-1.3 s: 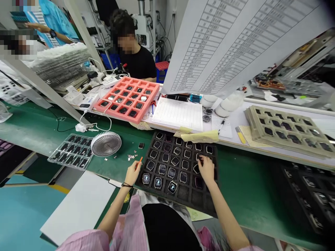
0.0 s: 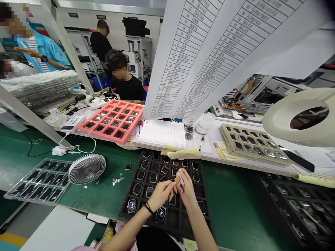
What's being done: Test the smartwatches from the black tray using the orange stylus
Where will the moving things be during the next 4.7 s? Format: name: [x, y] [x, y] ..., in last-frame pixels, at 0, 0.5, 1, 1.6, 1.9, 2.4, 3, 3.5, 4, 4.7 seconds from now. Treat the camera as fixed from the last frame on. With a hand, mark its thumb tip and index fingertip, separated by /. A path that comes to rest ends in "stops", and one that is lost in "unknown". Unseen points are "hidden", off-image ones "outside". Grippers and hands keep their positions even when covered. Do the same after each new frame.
orange stylus: [176, 181] [176, 185] [151, 173] [124, 172] [125, 178] [128, 178] [129, 179] [133, 180] [139, 176] [160, 182]
left hand: [176, 181]/[175, 193] [176, 184]/[174, 197] [155, 174]/[152, 183] [126, 172]/[125, 177] [127, 175]/[128, 182] [129, 177]/[130, 183] [129, 180]/[130, 184] [133, 181]/[135, 180] [141, 178]/[139, 175] [161, 185]/[160, 180]
right hand: [179, 170]/[179, 174] [177, 176]/[177, 183] [181, 172]/[180, 174] [176, 177]/[169, 174] [175, 176]/[168, 174] [173, 174]/[168, 172] [157, 175]/[153, 168] [146, 183]/[141, 178] [177, 190]/[175, 186] [184, 185]/[185, 183]

